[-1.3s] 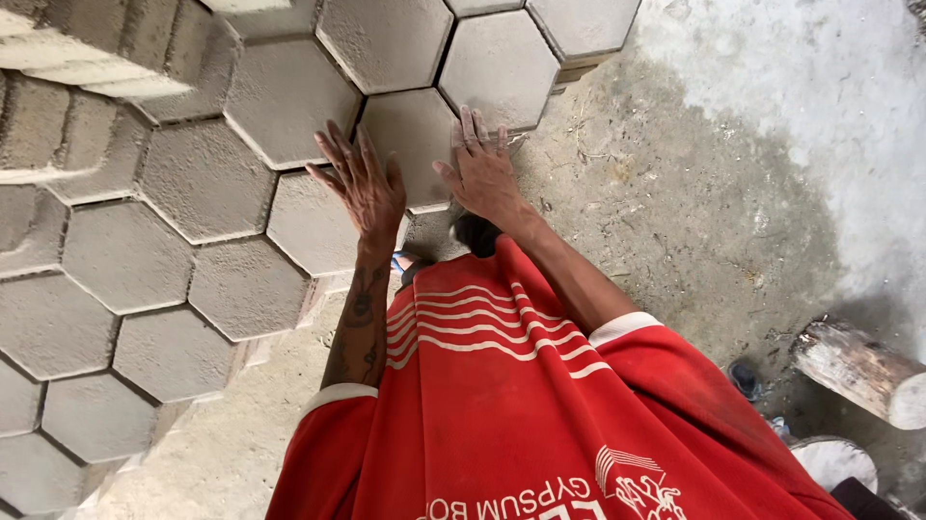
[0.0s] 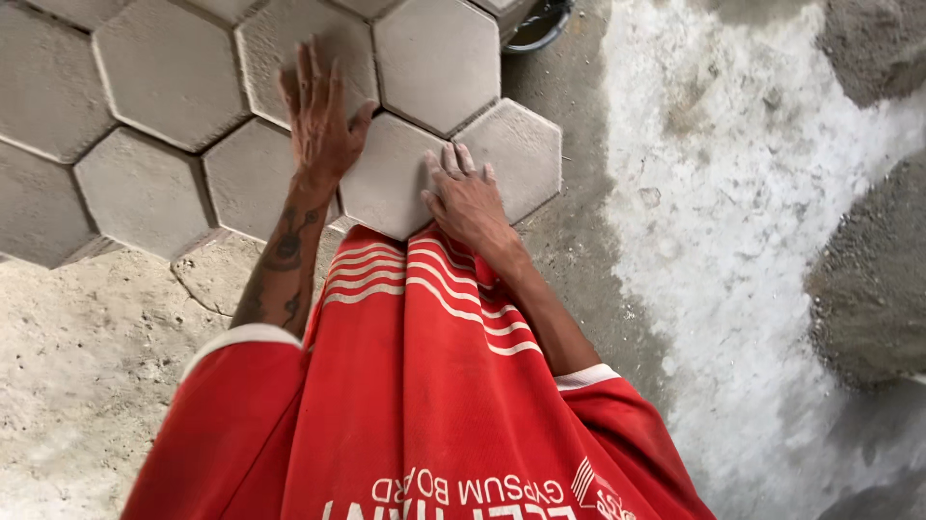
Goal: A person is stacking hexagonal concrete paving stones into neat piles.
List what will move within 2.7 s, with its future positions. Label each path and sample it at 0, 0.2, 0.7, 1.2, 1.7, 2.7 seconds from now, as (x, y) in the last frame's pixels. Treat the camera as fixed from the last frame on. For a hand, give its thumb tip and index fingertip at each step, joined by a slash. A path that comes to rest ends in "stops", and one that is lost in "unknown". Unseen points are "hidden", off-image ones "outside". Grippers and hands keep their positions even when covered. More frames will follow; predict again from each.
left hand: (378, 98)/(339, 48) (374, 92)/(340, 44) (348, 66)/(336, 28) (342, 41)/(321, 4) (340, 49)/(324, 8) (331, 47)/(325, 8)
right hand: (426, 191)/(430, 152) (419, 140)/(435, 120) outside outside outside (415, 5)/outside

